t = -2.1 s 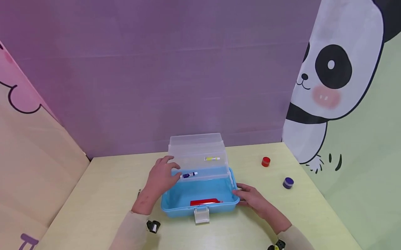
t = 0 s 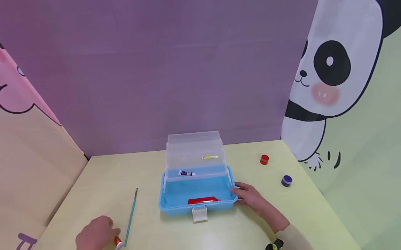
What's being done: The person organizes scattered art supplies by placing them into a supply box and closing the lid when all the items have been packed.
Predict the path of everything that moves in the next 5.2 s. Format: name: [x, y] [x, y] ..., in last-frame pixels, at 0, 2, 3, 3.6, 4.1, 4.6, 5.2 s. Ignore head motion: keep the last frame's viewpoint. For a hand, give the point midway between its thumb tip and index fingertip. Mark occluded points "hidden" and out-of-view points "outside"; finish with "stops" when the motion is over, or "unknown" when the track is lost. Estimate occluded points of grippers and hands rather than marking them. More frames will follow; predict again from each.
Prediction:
orange-red paint tube: [118, 242] [110, 221] [141, 177] [156, 167] [174, 163] [186, 162] [196, 161]
left hand: [115, 228] [106, 224] [133, 182] [148, 170] [164, 167] [177, 165] [185, 163]

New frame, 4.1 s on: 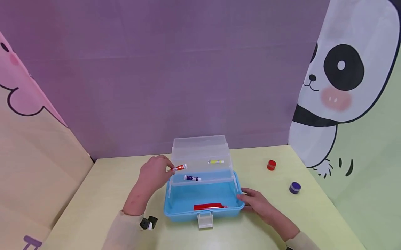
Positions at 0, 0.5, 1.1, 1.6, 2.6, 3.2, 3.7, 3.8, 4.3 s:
orange-red paint tube: [179, 167] [192, 166] [201, 165] [201, 168] [203, 165] [202, 173] stops
left hand: [169, 170] [182, 169] [190, 167] [191, 168] [193, 166] [184, 166] [174, 170] [172, 171] [165, 178]

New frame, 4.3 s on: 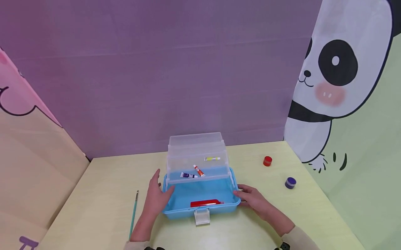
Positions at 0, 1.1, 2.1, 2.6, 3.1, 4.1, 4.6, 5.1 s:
left hand: [162, 176] [161, 183] stops
right hand: [228, 186] [228, 187] [228, 186] [228, 187] [239, 172] [263, 155] [260, 161] [261, 161]

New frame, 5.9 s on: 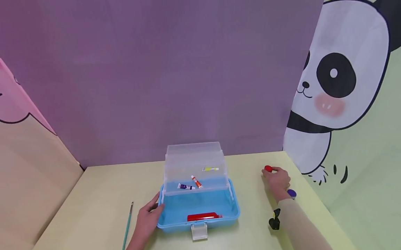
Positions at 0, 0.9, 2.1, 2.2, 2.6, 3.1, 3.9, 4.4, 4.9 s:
red paint jar: [268, 170] [255, 161] [230, 154] [228, 153] [220, 152] [217, 152] [218, 154] stops
right hand: [261, 168] [248, 160] [223, 153] [220, 152] [214, 150] [211, 151] [211, 153] [210, 154] [217, 160]

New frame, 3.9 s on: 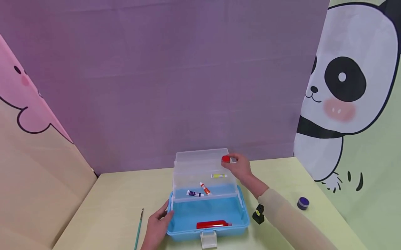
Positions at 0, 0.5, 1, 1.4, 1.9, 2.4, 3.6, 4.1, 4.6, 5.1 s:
right hand: [219, 159] [218, 160] [225, 166] [238, 175] [249, 183] [267, 183] [299, 199] [298, 200] stops

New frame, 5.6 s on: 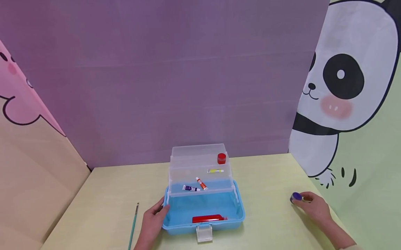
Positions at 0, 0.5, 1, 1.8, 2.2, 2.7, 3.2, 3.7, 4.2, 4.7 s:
purple paint jar: [296, 198] [295, 197] [290, 194] [278, 185] [266, 182] [260, 177] [253, 169] [243, 163] [230, 158] [221, 156]
right hand: [288, 195] [288, 195] [283, 191] [270, 183] [259, 180] [253, 174] [247, 167] [237, 161] [224, 157] [215, 155]

